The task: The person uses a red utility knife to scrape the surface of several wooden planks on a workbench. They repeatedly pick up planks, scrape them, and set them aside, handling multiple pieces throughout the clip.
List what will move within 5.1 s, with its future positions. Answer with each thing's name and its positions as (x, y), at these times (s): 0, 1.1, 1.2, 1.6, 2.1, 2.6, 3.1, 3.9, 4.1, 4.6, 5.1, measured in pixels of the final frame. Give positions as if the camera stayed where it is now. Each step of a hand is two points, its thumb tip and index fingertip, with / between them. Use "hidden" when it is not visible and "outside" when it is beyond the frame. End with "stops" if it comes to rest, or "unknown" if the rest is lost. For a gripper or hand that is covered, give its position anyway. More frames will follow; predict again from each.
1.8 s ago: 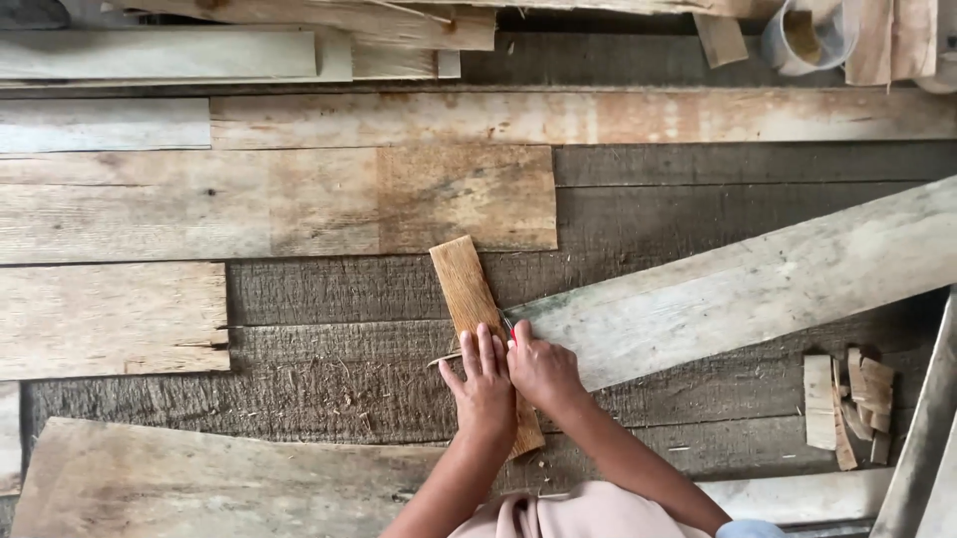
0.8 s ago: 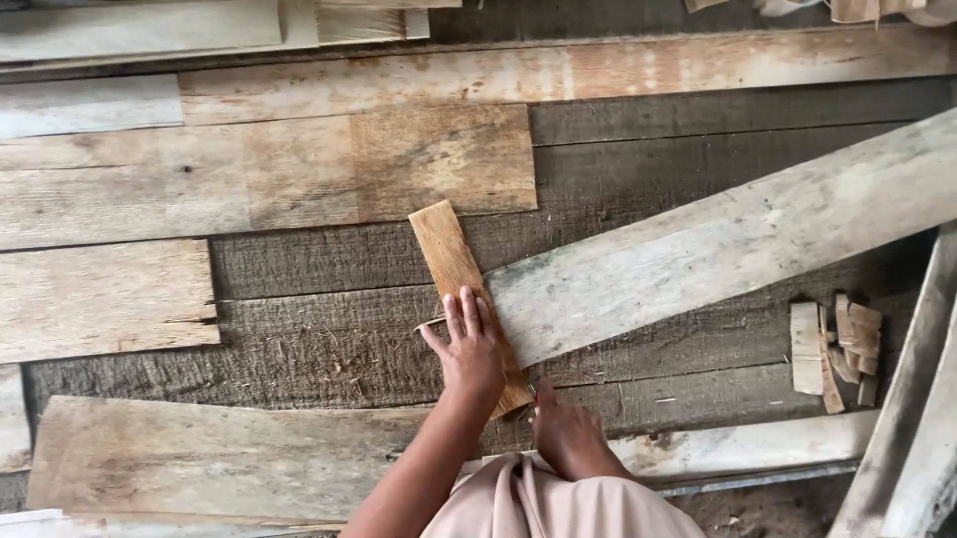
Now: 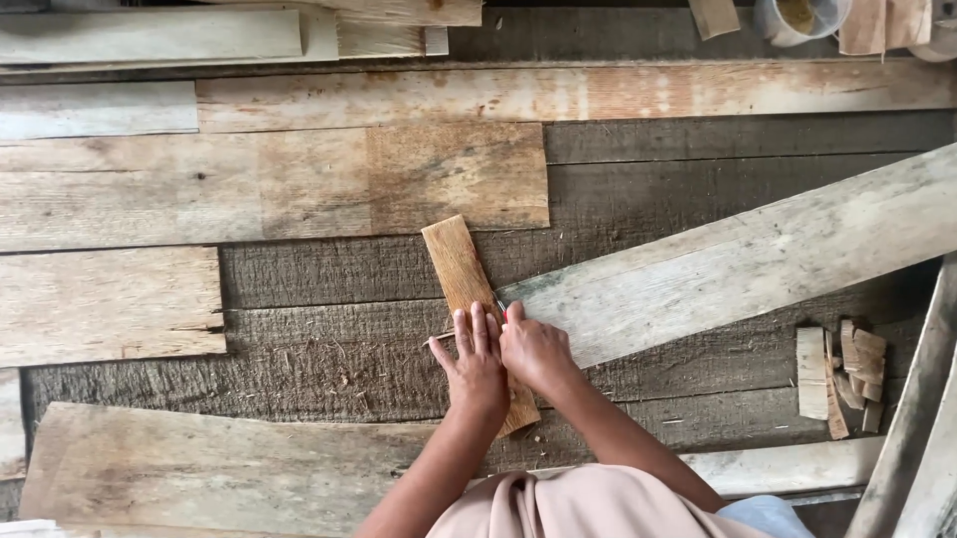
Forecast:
red utility knife: (504, 317) (555, 426) (558, 403) (522, 398) (521, 390) (524, 391) (532, 362) (613, 369) (671, 366) (641, 372) (538, 403)
short orange-brown wooden slat: (476, 314) (481, 325) (479, 324) (477, 328) (495, 333) (463, 340) (389, 361) (389, 361) (389, 361) (369, 341) (481, 339)
long pale grey veneer plank: (733, 262) (733, 262) (733, 262) (733, 262) (733, 262) (733, 262) (761, 282) (783, 293) (774, 282) (748, 302) (629, 336)
small grey rectangular veneer offcut: hidden hidden hidden hidden hidden hidden (492, 343) (534, 408) (572, 458) stops
small pale splintered veneer offcut: hidden hidden hidden hidden hidden hidden hidden (535, 372) (592, 396) stops
left hand: (506, 400)/(489, 323) (495, 381)/(490, 320) (491, 380)/(491, 317) (491, 385)/(452, 341) (482, 395)/(474, 366) (473, 398)/(465, 381) (482, 381)/(461, 351) (532, 410)/(523, 399) (521, 405)/(519, 385) (417, 388)/(338, 363) (472, 381)/(442, 350)
right hand: (505, 334)/(514, 319) (555, 437)/(561, 410) (545, 413)/(560, 400) (507, 422)/(526, 394) (495, 407)/(519, 378) (501, 405)/(515, 382) (515, 383)/(525, 354) (598, 351)/(602, 358) (671, 341)/(692, 347) (643, 340)/(654, 344) (502, 403)/(506, 367)

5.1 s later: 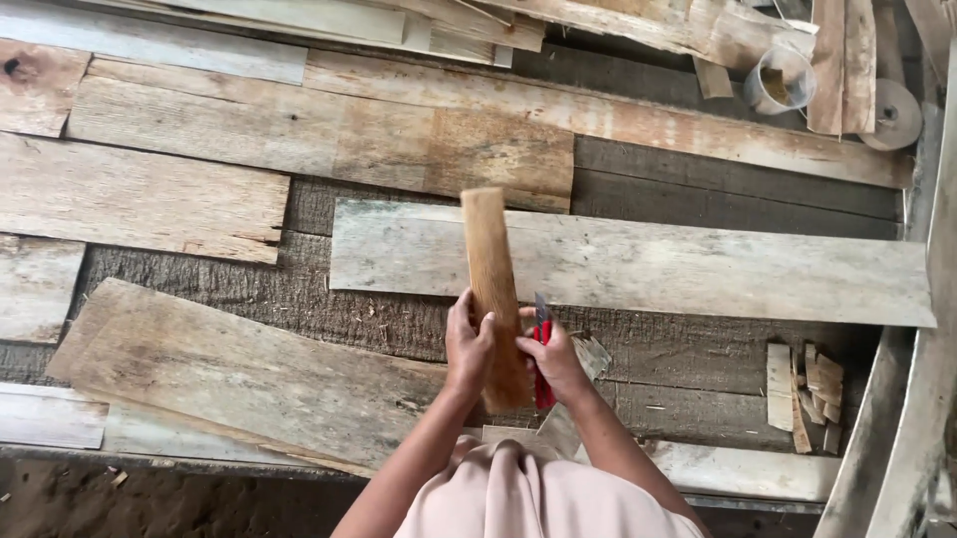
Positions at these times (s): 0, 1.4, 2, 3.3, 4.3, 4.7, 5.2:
red utility knife: (543, 347) (545, 327) (510, 325) (450, 238) (538, 264) (523, 346) (556, 381)
short orange-brown wooden slat: (495, 299) (454, 337) (448, 333) (448, 333) (448, 333) (434, 322) (428, 325)
long pale grey veneer plank: (636, 266) (566, 255) (559, 250) (551, 254) (551, 276) (570, 256) (570, 256)
left hand: (489, 315)/(467, 286) (459, 270)/(433, 232) (421, 238)/(396, 211) (388, 226)/(370, 191) (420, 221)/(402, 190) stops
right hand: (512, 341)/(519, 314) (542, 296)/(549, 298) (491, 297)/(500, 300) (445, 241)/(451, 248) (500, 245)/(506, 241) (446, 353)/(468, 296) (507, 345)/(505, 326)

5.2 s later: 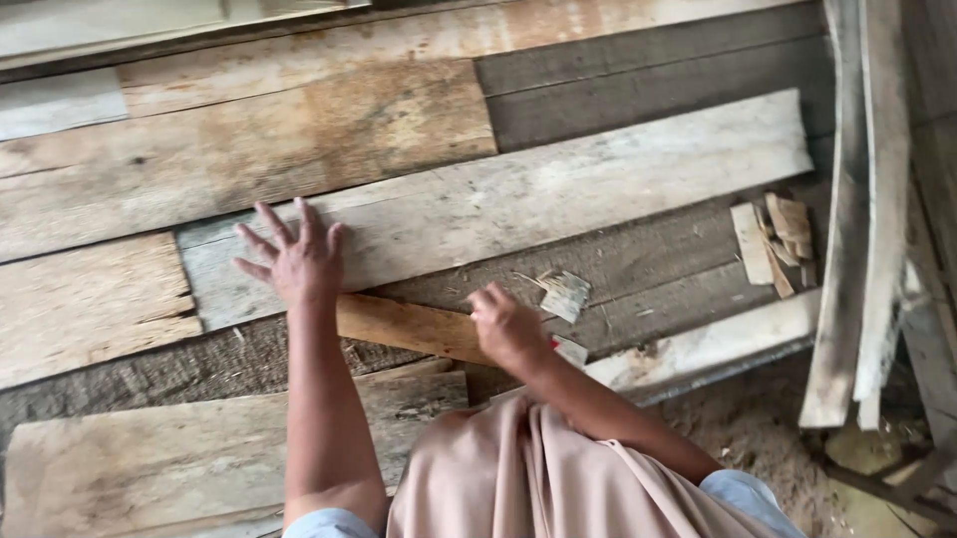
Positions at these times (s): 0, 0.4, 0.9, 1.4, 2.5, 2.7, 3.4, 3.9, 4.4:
red utility knife: (541, 336) (586, 304) (575, 296) (579, 280) (837, 288) (886, 289) outside (889, 280) (815, 256)
long split veneer plank with dark knot: (843, 194) (843, 194) (843, 194) (843, 194) (843, 194) (843, 194) (922, 141) (857, 114) (746, 157)
long curved veneer plank with mouldy edge: (885, 179) (885, 179) (885, 179) (885, 179) (885, 179) (885, 179) (932, 162) (859, 193) (859, 193)
small grey rectangular veneer offcut: (570, 351) (570, 351) (547, 356) (541, 336) (738, 249) (736, 257) stops
small pale splintered veneer offcut: (564, 294) (564, 294) (548, 302) (561, 293) (749, 230) stops
left hand: (340, 225)/(301, 199) (521, 327)/(511, 325) (543, 369)/(524, 350) (550, 342)/(538, 333) (776, 273)/(772, 258) (823, 271)/(816, 255) (833, 260)/(827, 247) (788, 271)/(783, 254) (772, 271)/(758, 254)
right hand: (481, 320)/(472, 302) (560, 312)/(571, 276) (560, 305)/(558, 290) (577, 310)/(576, 295) (815, 274)/(827, 250) (854, 265)/(881, 253) (951, 264)/outside (865, 262)/(880, 252) (800, 243)/(791, 249)

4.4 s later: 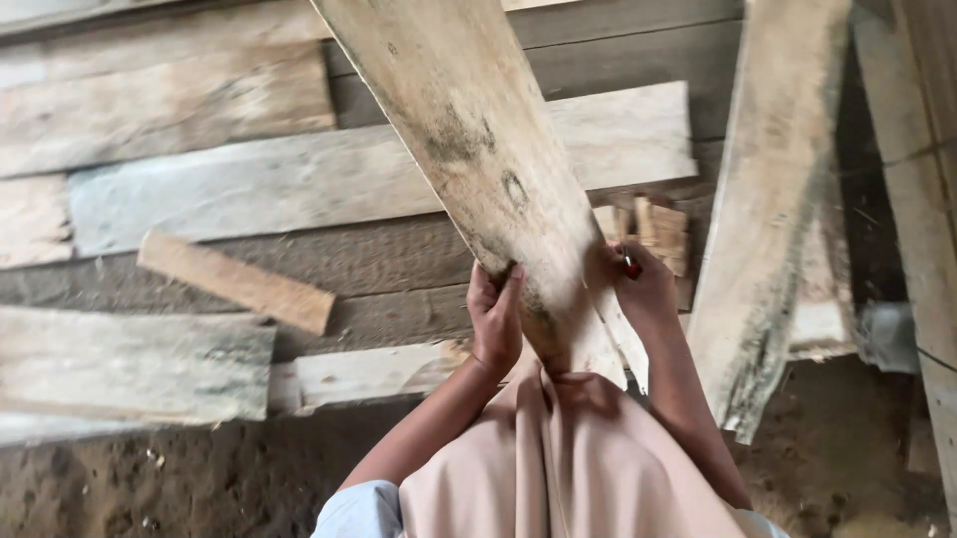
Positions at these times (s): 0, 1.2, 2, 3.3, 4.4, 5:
red utility knife: (628, 265) (329, 311) (327, 224) (199, 335) (163, 339) (355, 289)
short orange-brown wooden slat: (236, 281) (236, 281) (256, 149) stops
long split veneer plank with dark knot: (464, 134) (160, 178) (105, 237) (230, 237) stops
bunch of wide brown veneer sheets: (86, 365) (86, 365) (86, 365) (94, 371) outside (163, 218)
left hand: (516, 266)/(506, 246) (210, 244)/(211, 242) (134, 274)/(142, 278) (104, 380)/(105, 395) (8, 414)/(1, 423) (176, 271)/(149, 238)
right hand: (607, 247)/(609, 255) (308, 324)/(318, 284) (309, 245)/(314, 221) (189, 359)/(192, 323) (146, 362)/(140, 322) (326, 319)/(339, 283)

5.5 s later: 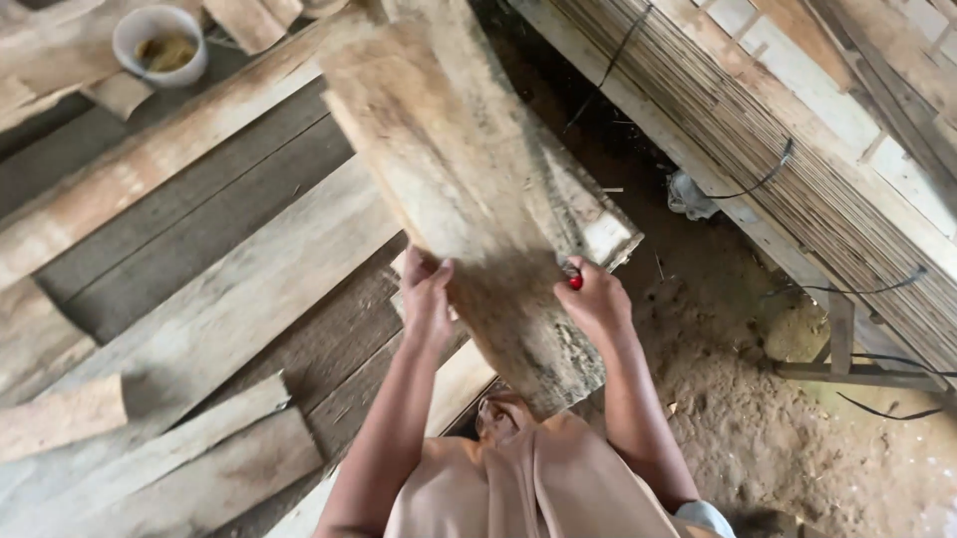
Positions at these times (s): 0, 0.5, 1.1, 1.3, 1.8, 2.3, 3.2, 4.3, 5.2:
red utility knife: (574, 279) (578, 290) (236, 413) (152, 497) outside (66, 535) (63, 448) outside outside
short orange-brown wooden slat: (57, 417) (57, 417) (57, 417) (57, 417) (57, 417) (57, 417) (20, 414) outside outside
long split veneer plank with dark knot: (135, 486) (135, 486) (135, 486) (135, 486) (111, 488) (208, 466) (207, 485) (199, 505) (199, 505)
bunch of wide brown veneer sheets: (464, 217) (516, 193) (513, 271) (513, 271) hidden hidden hidden hidden hidden
left hand: (448, 271)/(425, 246) (497, 260)/(483, 235) (209, 446)/(188, 431) outside outside outside outside outside outside
right hand: (563, 286)/(563, 263) (546, 274)/(539, 251) (237, 424)/(226, 408) (134, 529)/(118, 493) outside outside/(69, 528) (57, 469)/(43, 436) outside outside

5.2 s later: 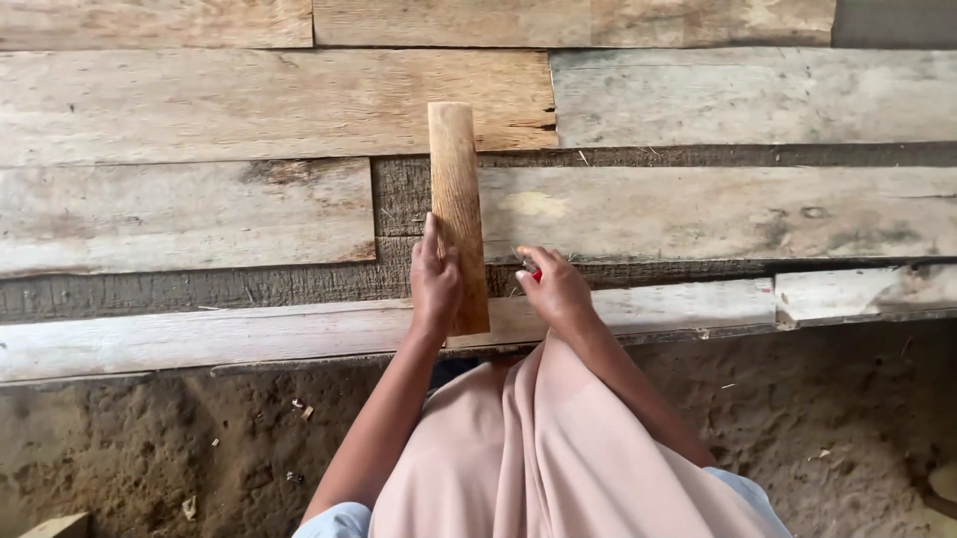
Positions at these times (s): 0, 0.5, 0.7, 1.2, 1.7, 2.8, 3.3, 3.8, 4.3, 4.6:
red utility knife: (534, 272) (507, 279) (501, 277) (503, 289) (514, 281) (490, 294) (591, 220) (543, 238) (500, 235) (501, 236)
short orange-brown wooden slat: (458, 218) (469, 191) (458, 176) (457, 177) (456, 187) (456, 168) (458, 169) (457, 168) stops
left hand: (454, 252)/(431, 213) (461, 235)/(437, 195) (459, 222)/(437, 179) (451, 222)/(444, 186) (455, 237)/(457, 189) (458, 241)/(466, 189) (465, 255)/(466, 190) (464, 257)/(466, 188) stops
right hand: (521, 279)/(518, 252) (492, 289)/(494, 250) (490, 283)/(491, 255) (488, 292)/(495, 265) (498, 274)/(504, 262) (436, 281)/(487, 243) (575, 209)/(585, 183) (537, 208)/(538, 211) (492, 251)/(501, 228) (491, 247)/(503, 225)

